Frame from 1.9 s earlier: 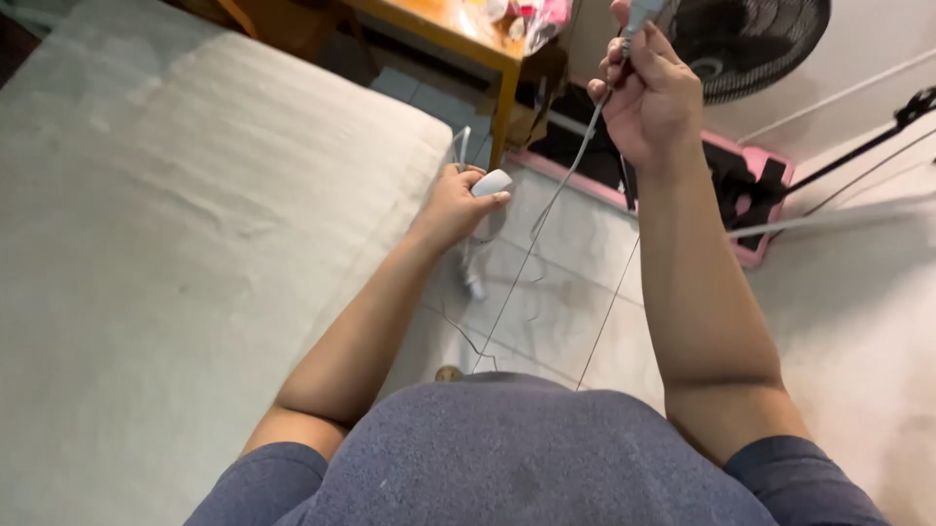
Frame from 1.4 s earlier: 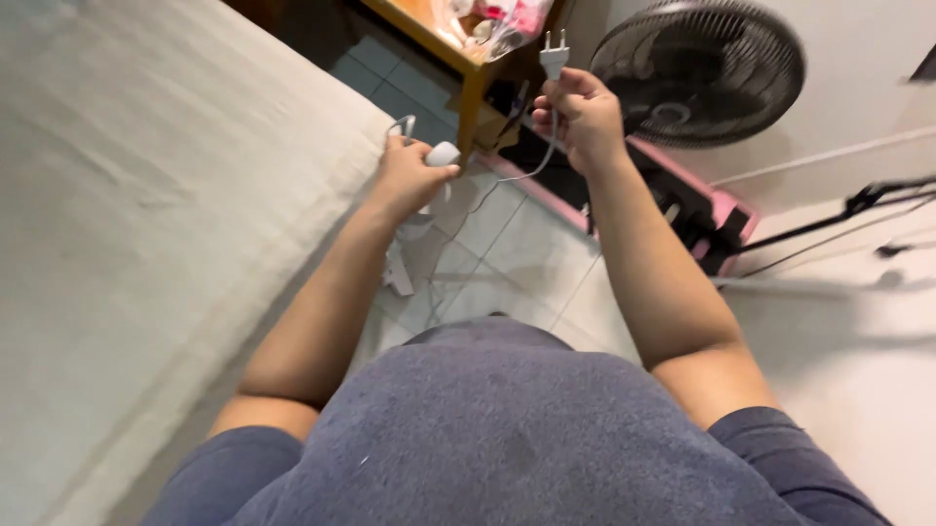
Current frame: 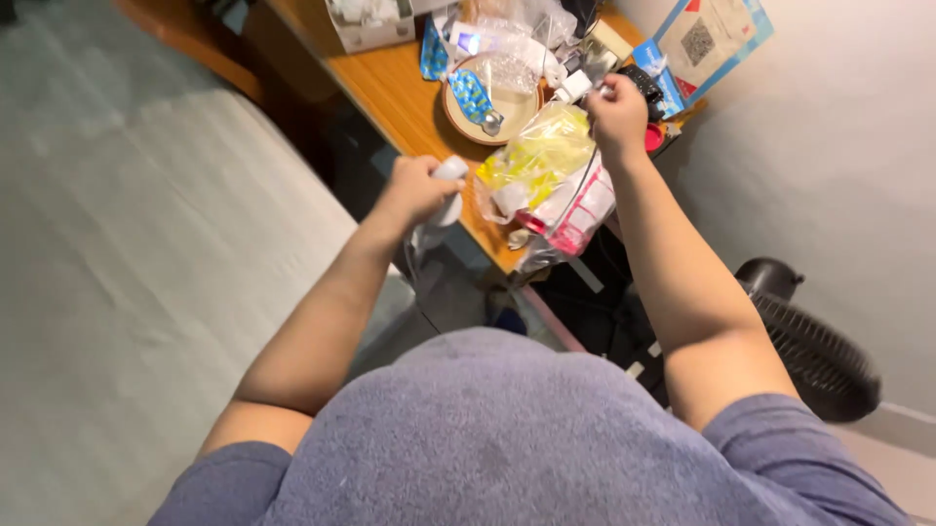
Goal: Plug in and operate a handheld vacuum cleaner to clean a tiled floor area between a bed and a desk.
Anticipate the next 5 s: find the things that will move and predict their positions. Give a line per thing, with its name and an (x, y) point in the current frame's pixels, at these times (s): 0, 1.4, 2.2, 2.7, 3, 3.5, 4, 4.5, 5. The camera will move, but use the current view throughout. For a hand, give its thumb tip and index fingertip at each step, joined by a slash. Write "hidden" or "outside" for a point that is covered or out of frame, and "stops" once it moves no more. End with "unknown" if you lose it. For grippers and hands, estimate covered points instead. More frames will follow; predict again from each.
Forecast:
white stick vacuum cleaner: (443, 202) (468, 147) (464, 145) (461, 133) (468, 135) (468, 136) (465, 138) stops
grey power cord with plug: (597, 146) (608, 131) (615, 95) (609, 99) (610, 96) (607, 95) (610, 98) (610, 97) (601, 112)
left hand: (463, 190)/(448, 181) (476, 103)/(461, 134) (474, 118)/(444, 125) (467, 100)/(440, 112) (479, 108)/(452, 120) (478, 112)/(450, 125) (475, 110)/(445, 122) (474, 106)/(447, 119) (466, 110)/(440, 119)
right hand: (584, 103)/(588, 91) (598, 79)/(592, 80) (604, 32)/(594, 26) (598, 38)/(593, 39) (606, 35)/(593, 41) (601, 36)/(592, 34) (602, 38)/(597, 34) (604, 44)/(598, 38) (594, 46)/(600, 45)

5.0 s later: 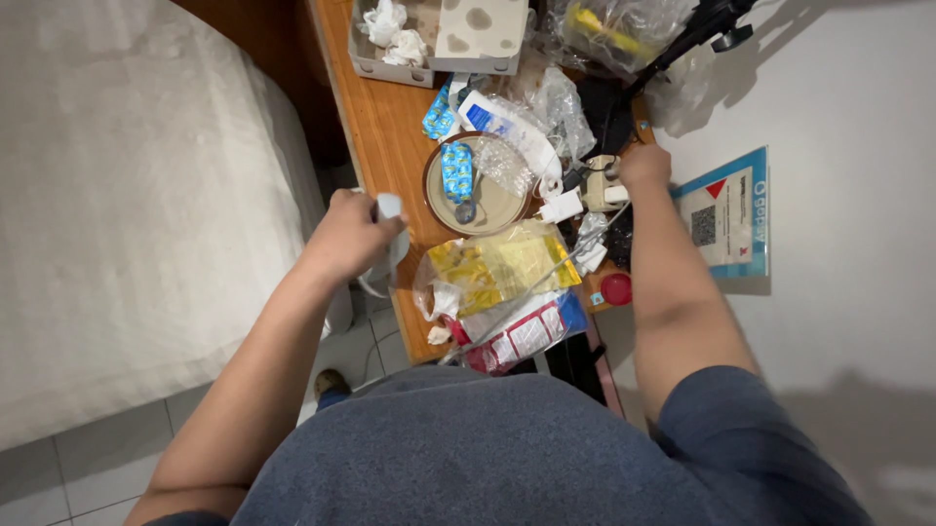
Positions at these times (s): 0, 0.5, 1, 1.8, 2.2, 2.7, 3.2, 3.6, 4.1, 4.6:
white stick vacuum cleaner: (392, 238) (380, 230) (358, 239) (329, 271) (326, 269) (347, 277) (379, 255) (376, 253) (369, 258) (365, 259)
grey power cord with plug: (601, 232) (610, 226) (609, 229) (594, 246) (594, 246) (594, 246) (594, 246) (597, 238) (600, 235) (520, 287)
left hand: (403, 220)/(384, 210) (389, 213)/(361, 205) (363, 214)/(340, 214) (307, 263)/(300, 263) (309, 268)/(299, 255) (359, 267)/(345, 251) (390, 244)/(374, 232) (388, 238)/(370, 226) (377, 244)/(355, 234) (373, 246)/(352, 238)
right hand: (624, 164)/(632, 165) (622, 168)/(627, 163) (619, 171)/(622, 157) (336, 300)/(348, 225) (322, 300)/(333, 231) (361, 297)/(376, 231) (503, 223)/(512, 202) (640, 176)/(641, 171) (616, 168)/(614, 156) (639, 190)/(661, 182)

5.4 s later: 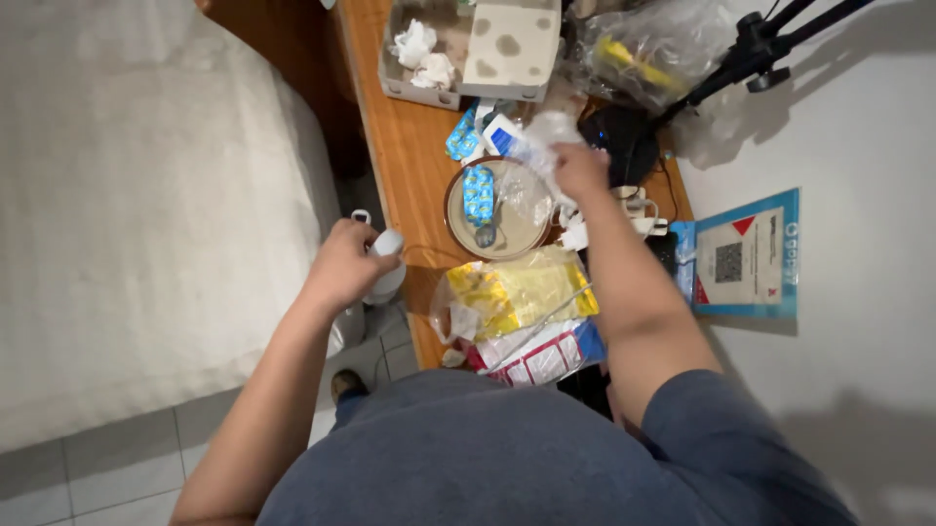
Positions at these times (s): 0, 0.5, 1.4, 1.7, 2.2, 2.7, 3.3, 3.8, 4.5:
white stick vacuum cleaner: (385, 272) (387, 259) (392, 258) (392, 259) (387, 290) (363, 391) outside outside outside
grey power cord with plug: (563, 307) (563, 307) (563, 307) (563, 307) (563, 307) (244, 366) outside outside outside
left hand: (396, 259)/(378, 248) (398, 250)/(378, 239) (401, 252)/(381, 243) (406, 252)/(383, 235) (402, 285)/(385, 274) (253, 333)/(272, 328) (225, 482)/(238, 480) outside outside
right hand: (561, 162)/(554, 145) (603, 143)/(608, 137) (589, 137)/(606, 134) (575, 145)/(592, 140) (430, 255)/(417, 264) (422, 376)/(412, 377) outside outside outside

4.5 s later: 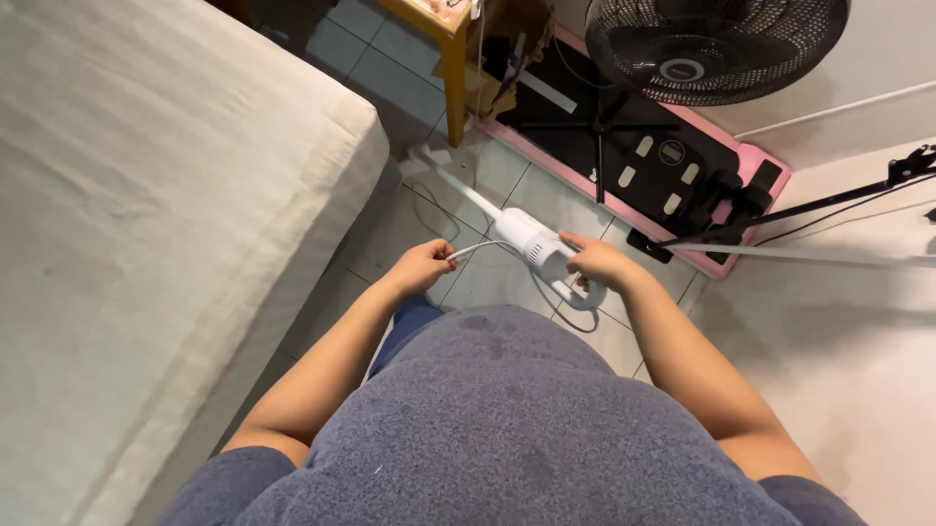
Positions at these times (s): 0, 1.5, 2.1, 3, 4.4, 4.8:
white stick vacuum cleaner: (529, 238) (500, 210) (469, 178) (440, 146) (452, 102) (470, 103)
grey power cord with plug: (471, 248) (449, 276) (391, 205) (341, 180) (419, 124) (429, 114)
left hand: (451, 266)/(453, 264) (431, 285)/(433, 284) (388, 230)/(394, 232) (347, 201)/(350, 206) (421, 145)/(420, 141) (412, 150)/(413, 147)
right hand: (573, 270)/(559, 232) (536, 249)/(507, 217) (520, 197)/(510, 168) (480, 170)/(479, 137) (484, 104)/(486, 109) (516, 113)/(485, 97)

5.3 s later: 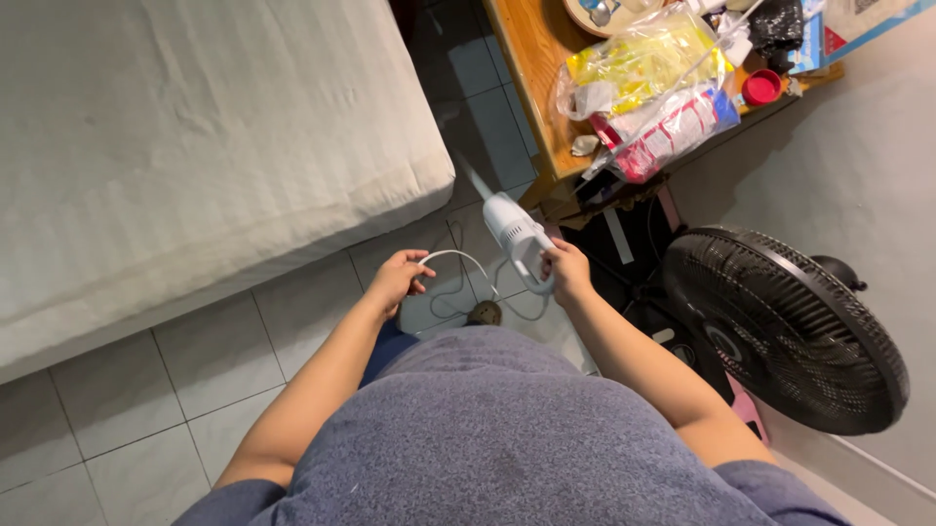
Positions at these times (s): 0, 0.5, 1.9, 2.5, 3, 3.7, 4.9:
white stick vacuum cleaner: (512, 229) (495, 152) (481, 499) (475, 509) outside outside outside
grey power cord with plug: (443, 253) (388, 213) (413, 489) outside outside outside outside
left hand: (423, 265)/(427, 254) (367, 272)/(374, 270) (394, 483)/(398, 490) outside outside outside outside
right hand: (543, 251)/(540, 244) (510, 168)/(522, 157) outside outside outside outside outside

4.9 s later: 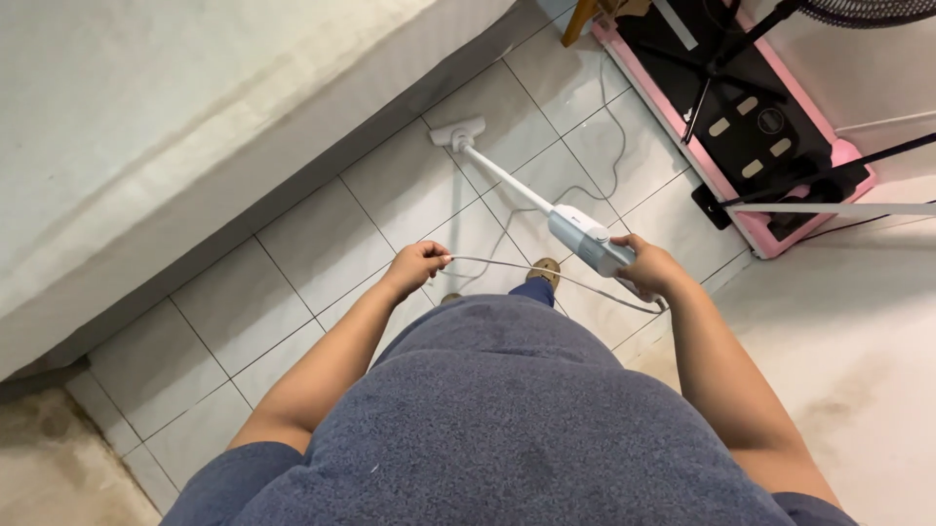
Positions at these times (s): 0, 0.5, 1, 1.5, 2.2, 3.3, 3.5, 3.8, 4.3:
white stick vacuum cleaner: (579, 235) (573, 255) (615, 269) (566, 210) (767, 277) (633, 163) (619, 162) (618, 230) (632, 250)
grey power cord with plug: (480, 262) (478, 273) (508, 282) (525, 262) (593, 296) (510, 153) (502, 102) (548, 121) (596, 143)
left hand: (449, 260)/(450, 261) (447, 268)/(447, 269) (473, 269)/(475, 267) (501, 286)/(500, 286) (570, 304)/(555, 298) (487, 154)/(477, 163) (484, 94)/(472, 104) (539, 105)/(522, 107) (589, 129)/(575, 128)
right hand: (619, 277)/(614, 241) (614, 298)/(611, 263) (676, 306)/(666, 270) (598, 246)/(593, 216) (849, 306)/(839, 274) (638, 193)/(656, 184) (621, 196)/(643, 189) (630, 276)/(649, 265) (627, 312)/(646, 307)

